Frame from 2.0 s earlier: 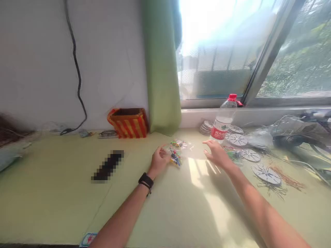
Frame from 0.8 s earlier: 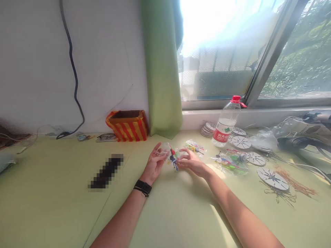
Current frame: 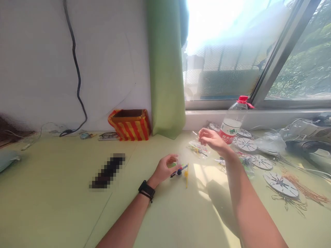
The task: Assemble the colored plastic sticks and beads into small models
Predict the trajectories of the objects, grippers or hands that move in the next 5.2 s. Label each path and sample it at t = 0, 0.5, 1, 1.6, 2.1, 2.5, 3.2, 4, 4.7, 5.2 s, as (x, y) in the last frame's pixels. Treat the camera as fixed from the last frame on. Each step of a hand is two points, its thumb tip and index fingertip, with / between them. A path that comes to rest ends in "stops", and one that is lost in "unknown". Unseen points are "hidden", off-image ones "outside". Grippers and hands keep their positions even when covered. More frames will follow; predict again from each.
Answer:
small clear plastic bag: (191, 135) (182, 138) stops
green bead: hidden (175, 166) (175, 166) (166, 152) (164, 154) (163, 156) hidden hidden hidden (163, 157)
red bead: (176, 167) (174, 170) (174, 170) (174, 170) (174, 170) (174, 169) (171, 159) (169, 157) stops
black bead: (179, 172) (179, 172) (179, 172) (179, 172) (179, 172) (179, 172) (179, 172) (175, 165) (169, 166) (166, 166)
green plastic stick: hidden hidden hidden (169, 151) (178, 156) (179, 158) (181, 163) stops
red plastic stick: hidden hidden hidden (173, 169) (173, 169) (173, 168) (176, 153) hidden hidden (181, 158)
black plastic stick: hidden hidden hidden (183, 173) (183, 173) (183, 173) (183, 173) (178, 166) hidden hidden
left hand: (182, 166)/(180, 158) (176, 159)/(176, 157) (177, 160)/(177, 162) (166, 150)/(166, 152) (167, 158)/(162, 158) (163, 157)/(163, 156) (172, 161)/(172, 162) (167, 155)/(167, 154) (174, 165)/(172, 165) (167, 168)/(167, 167)
right hand: (200, 139)/(199, 138) (188, 147)/(185, 147) (185, 165)/(183, 164) (165, 156)/(168, 155) (177, 155)/(174, 155) (176, 173)/(174, 171) (177, 157)/(174, 156) (177, 167)/(176, 166) unknown

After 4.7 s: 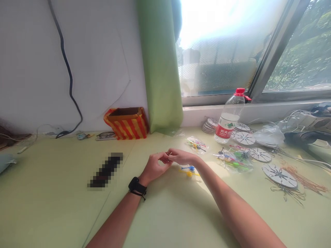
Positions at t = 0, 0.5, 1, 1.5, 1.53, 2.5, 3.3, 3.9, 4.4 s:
black bead: (168, 163) (164, 163) (160, 157) (159, 158) (159, 158) hidden hidden hidden hidden
blue bead: (192, 168) (192, 168) (192, 168) (192, 168) (192, 168) (192, 168) (192, 166) (173, 156) hidden
blue plastic stick: (188, 168) (188, 168) (188, 168) (188, 168) (188, 168) (188, 168) (193, 166) (176, 158) hidden
left hand: (172, 161)/(170, 162) (166, 165)/(165, 164) (162, 159)/(163, 155) (165, 157)/(168, 154) (165, 157)/(168, 153) (172, 161)/(170, 162) (166, 159)/(169, 156) (173, 158)/(174, 152) (170, 162)/(169, 163)

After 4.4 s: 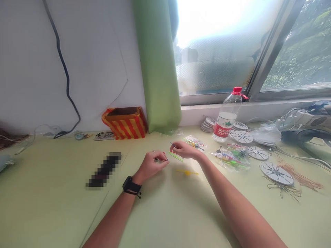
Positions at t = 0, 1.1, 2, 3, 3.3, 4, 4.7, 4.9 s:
yellow bead: (187, 173) (169, 156) hidden hidden hidden hidden hidden hidden
red plastic stick: hidden hidden hidden hidden (175, 162) (174, 164) (171, 168) hidden
blue plastic stick: hidden hidden hidden (177, 165) (178, 165) (176, 166) (172, 170) (169, 170)
left hand: (169, 162)/(167, 162) (170, 158)/(171, 154) (165, 169)/(164, 168) (172, 164)/(173, 166) (171, 163)/(172, 168) (171, 164)/(173, 169) (172, 161)/(172, 165) (173, 164)/(175, 157)
right hand: (174, 152)/(173, 153) (169, 156)/(171, 154) (175, 153)/(173, 151) (180, 163)/(177, 159) (179, 164)/(172, 154) (175, 158)/(170, 156) (175, 158)/(173, 157) (174, 154)/(171, 153)

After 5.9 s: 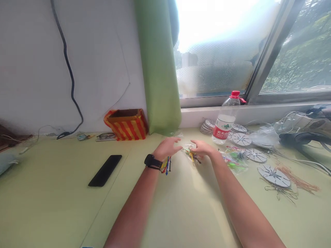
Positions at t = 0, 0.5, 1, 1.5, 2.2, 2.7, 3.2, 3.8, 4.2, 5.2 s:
small clear plastic bag: (191, 153) (186, 160) (192, 132) stops
green bead: hidden hidden (185, 163) (185, 164) (179, 149) (170, 147) (172, 150) (173, 153) (171, 154) (172, 156)
green plastic stick: hidden hidden (185, 164) (185, 167) (179, 153) (170, 149) (179, 145) (186, 155) (186, 155) (187, 158)
left hand: (182, 148)/(181, 141) (183, 146)/(182, 147) (178, 141)/(177, 141) (190, 163)/(184, 163) (185, 147)/(179, 147) (175, 144)/(173, 145) (181, 148)/(180, 146) (177, 160)/(178, 157) (173, 160)/(173, 154) (187, 143)/(186, 140)
right hand: (192, 150)/(191, 142) (185, 145)/(188, 146) (195, 130)/(198, 129) (192, 145)/(194, 142) (188, 150)/(188, 152) (184, 166)/(184, 163) (178, 147)/(179, 145) (191, 158)/(190, 156) (197, 160)/(196, 160) (183, 144)/(183, 142)

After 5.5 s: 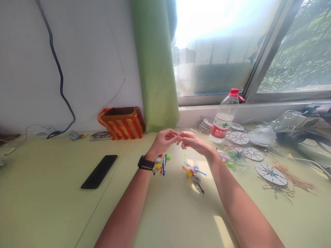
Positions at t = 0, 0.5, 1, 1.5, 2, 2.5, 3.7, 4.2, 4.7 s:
white bead: (178, 139) (178, 142) (177, 150) (175, 157) stops
yellow bead: (189, 174) (189, 174) (189, 174) (189, 173) (185, 171) (179, 142) (171, 162) stops
yellow plastic stick: (190, 177) (190, 177) (190, 177) (189, 178) (183, 175) (179, 147) (190, 155) stops
blue bead: (195, 169) (195, 169) (195, 169) (195, 169) (195, 169) (195, 169) (196, 165) (182, 144) (179, 140)
blue plastic stick: (198, 171) (198, 171) (198, 171) (198, 171) (198, 171) (198, 171) (197, 166) (184, 148) (182, 145)
left hand: (181, 138)/(179, 138) (180, 146)/(178, 145) (182, 158)/(181, 156) (170, 161)/(171, 156) (173, 158)/(173, 153) (177, 144)/(177, 142) (170, 166)/(170, 162) (185, 151)/(184, 145) (183, 143)/(184, 140)
right hand: (178, 140)/(178, 141) (178, 146)/(178, 143) (189, 152)/(189, 151) (195, 177)/(188, 173) (188, 176)/(185, 171) (179, 145)/(180, 144) (198, 166)/(197, 161) (179, 148)/(180, 139) (180, 141)/(179, 142)

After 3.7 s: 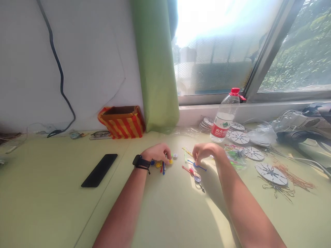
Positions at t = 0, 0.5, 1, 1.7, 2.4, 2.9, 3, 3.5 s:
blue bead: (196, 164) (181, 143) (179, 139) (179, 161) (176, 163) stops
blue plastic stick: (197, 165) (184, 147) (182, 144) hidden hidden (190, 158) stops
red bead: (191, 171) (191, 171) (191, 171) (191, 171) (191, 160) (182, 135) (182, 136) (181, 150)
red plastic stick: (188, 171) (188, 171) (188, 171) (188, 171) (193, 165) (183, 136) (184, 138) (183, 149)
left hand: (170, 165)/(170, 161) (185, 150)/(184, 145) (183, 142)/(183, 139) (182, 165)/(183, 161) (180, 155)/(178, 155) (183, 137)/(182, 135) (184, 138)/(183, 137) (183, 157)/(183, 157)
right hand: (198, 165)/(197, 160) (179, 147)/(180, 138) (180, 140)/(179, 141) (190, 155)/(188, 153) (194, 161)/(193, 161) (181, 135)/(182, 136) (181, 136)/(183, 139) (185, 153)/(182, 156)

